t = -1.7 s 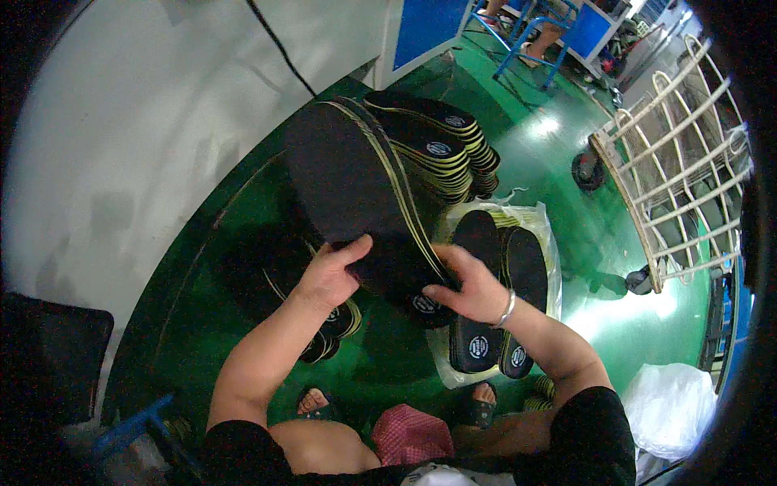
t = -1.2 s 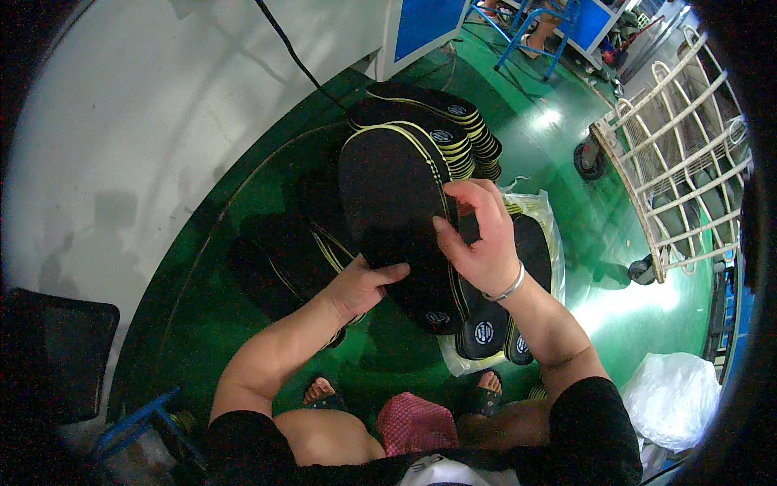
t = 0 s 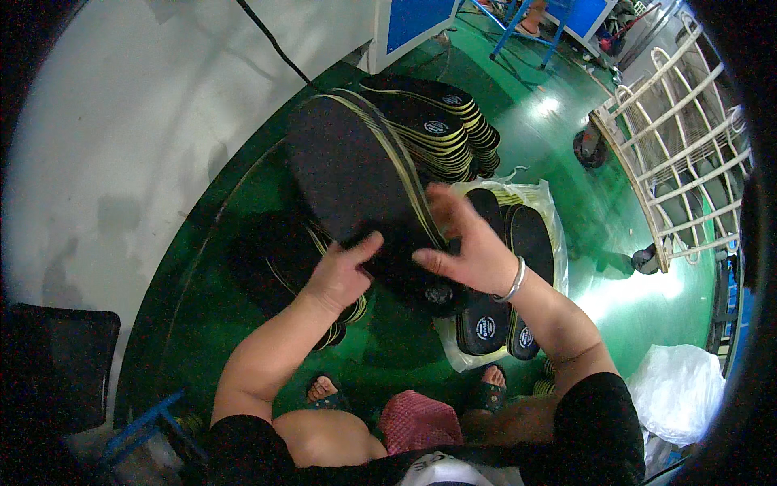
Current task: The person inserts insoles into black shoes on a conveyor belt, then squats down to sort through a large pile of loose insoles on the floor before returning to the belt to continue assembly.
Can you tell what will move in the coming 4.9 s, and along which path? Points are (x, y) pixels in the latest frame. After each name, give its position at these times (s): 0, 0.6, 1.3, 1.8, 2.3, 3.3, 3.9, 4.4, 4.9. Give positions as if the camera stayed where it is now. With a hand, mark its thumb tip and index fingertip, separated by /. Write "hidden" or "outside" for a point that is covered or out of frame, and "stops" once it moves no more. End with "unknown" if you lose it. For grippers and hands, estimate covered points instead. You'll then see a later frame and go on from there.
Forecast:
stack of black insoles with yellow edges: (367, 194) (433, 91) stops
bunch of black insoles with yellow edges: (415, 120) (415, 120) (415, 120) (427, 124) (427, 108) (417, 108) (407, 112) (399, 105) (399, 105)
left hand: (384, 240)/(388, 217) (326, 219)/(355, 207) (322, 326)/(327, 303) (399, 126)/(397, 138) (429, 97)/(382, 107) (378, 100)/(361, 109) (370, 99)/(360, 108) (357, 90)/(329, 102) (390, 465)/(363, 423)
right hand: (434, 243)/(441, 195) (447, 78)/(452, 69) (559, 338)/(544, 319) (548, 418)/(545, 398) (550, 417)/(545, 395) (548, 422)/(544, 401) (544, 421)/(540, 397) (554, 406)/(549, 392) (556, 408)/(559, 401)

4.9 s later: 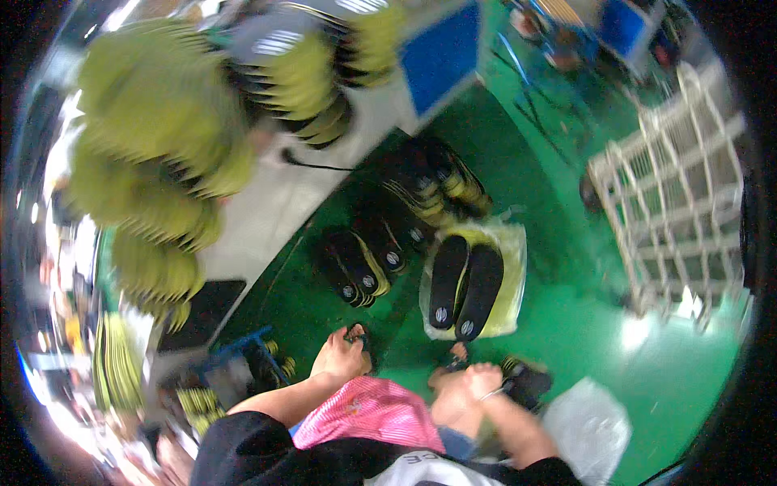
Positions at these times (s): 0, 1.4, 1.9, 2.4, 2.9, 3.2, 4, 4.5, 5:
black and brown shoe: hidden (146, 91) (146, 91) (227, 66) (187, 69) (75, 154) (114, 274) stops

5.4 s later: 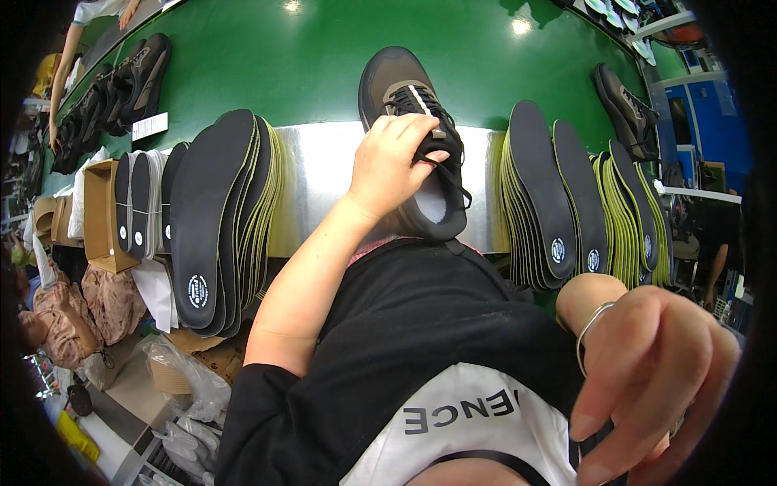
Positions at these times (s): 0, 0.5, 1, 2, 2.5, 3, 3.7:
black insole with yellow underside: hidden hidden hidden (248, 337) (246, 308) (213, 350) (338, 5)
left hand: (441, 155)/(435, 121) (421, 105)/(413, 97) (420, 96)/(416, 98) (400, 223)/(381, 182) (293, 299)/(279, 322) (229, 345)/(237, 369) (474, 219)/(468, 194)
right hand: (573, 478)/(607, 477) (472, 156)/(483, 96) (434, 111)/(433, 108) (464, 171)/(475, 167) (511, 69)/(493, 65) (525, 87)/(517, 72) (445, 257)/(487, 119)

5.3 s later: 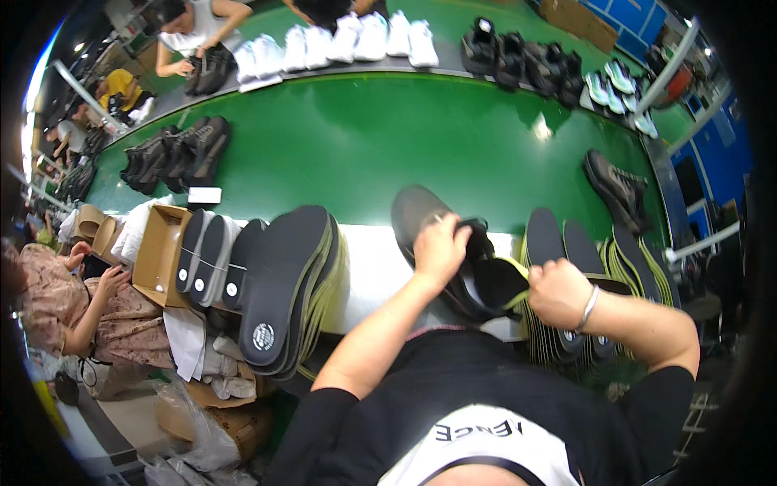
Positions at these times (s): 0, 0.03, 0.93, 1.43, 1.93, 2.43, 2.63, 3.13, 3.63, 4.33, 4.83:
black insole with yellow underside: (516, 282) (513, 282) (509, 278) (525, 295) (503, 288) hidden hidden hidden hidden hidden hidden
left hand: (468, 227)/(458, 220) (467, 226)/(458, 220) (491, 237)/(479, 229) (500, 261)/(502, 255) (490, 253)/(474, 242) (477, 226)/(471, 218) (470, 223)/(464, 217) (478, 218)/(471, 214) (478, 219)/(471, 213) (477, 223)/(471, 213) (478, 242)/(473, 230)
right hand: (544, 304)/(549, 298) (538, 302)/(543, 298) (552, 295)/(560, 287) (551, 321)/(565, 319) (541, 303)/(552, 298) (475, 262)/(481, 257) (477, 284)/(480, 258) (483, 274)/(505, 269) (485, 263)/(479, 256) (507, 301)/(487, 276) (499, 311)/(487, 277)

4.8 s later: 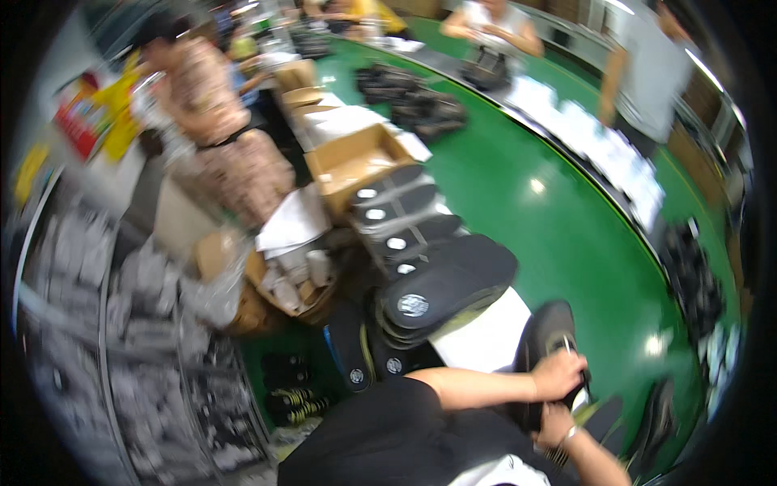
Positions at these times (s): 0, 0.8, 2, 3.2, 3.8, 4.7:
black and brown shoe: (549, 358) (539, 339) (530, 314) (524, 319) stops
black and brown shoe: (653, 423) (673, 405) (618, 343) (564, 371) (557, 368) (561, 380)
black insole with yellow underside: hidden (516, 363) hidden (504, 346) stops
left hand: (576, 376)/(581, 365) (539, 330)/(558, 317) (545, 311)/(551, 310) (574, 381)/(589, 365) (577, 349)/(579, 341) (589, 360)/(590, 353)
right hand: (530, 435)/(547, 406) (655, 407)/(656, 408) (628, 364)/(637, 368) (582, 391)/(590, 371) (588, 364)/(587, 354) (596, 373)/(595, 361)

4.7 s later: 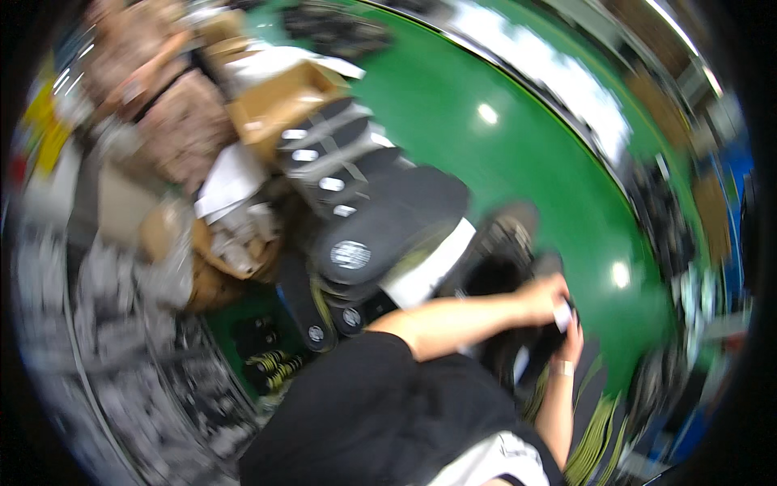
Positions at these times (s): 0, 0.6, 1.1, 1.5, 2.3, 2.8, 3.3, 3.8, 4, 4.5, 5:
black and brown shoe: (534, 326) (548, 312) (535, 322) (534, 317) (535, 326) (537, 325) (532, 324) (558, 321) (558, 321) (558, 321) (551, 324)
black insole with yellow underside: (347, 313) (347, 313) (347, 313) (347, 313) (345, 315) (289, 285) (324, 251) (602, 339) (632, 372) (607, 405) (557, 408)
left hand: (563, 304)/(564, 296) (566, 298)/(567, 285) (563, 305)/(561, 293) (540, 339)/(549, 307) (368, 302)/(337, 294) (286, 298)/(279, 292) (327, 269)/(388, 241) (534, 418)/(558, 396) (539, 390)/(564, 373) (580, 331)/(585, 328) (569, 320)/(569, 308)
right hand: (571, 318)/(569, 304) (578, 304)/(571, 294) (573, 311)/(568, 300) (572, 309)/(565, 303) (581, 311)/(576, 304) (571, 316)/(566, 313) (564, 316)/(565, 309) (564, 395)/(596, 370) (608, 397)/(615, 382) (589, 415)/(579, 406) (543, 386)/(537, 393)

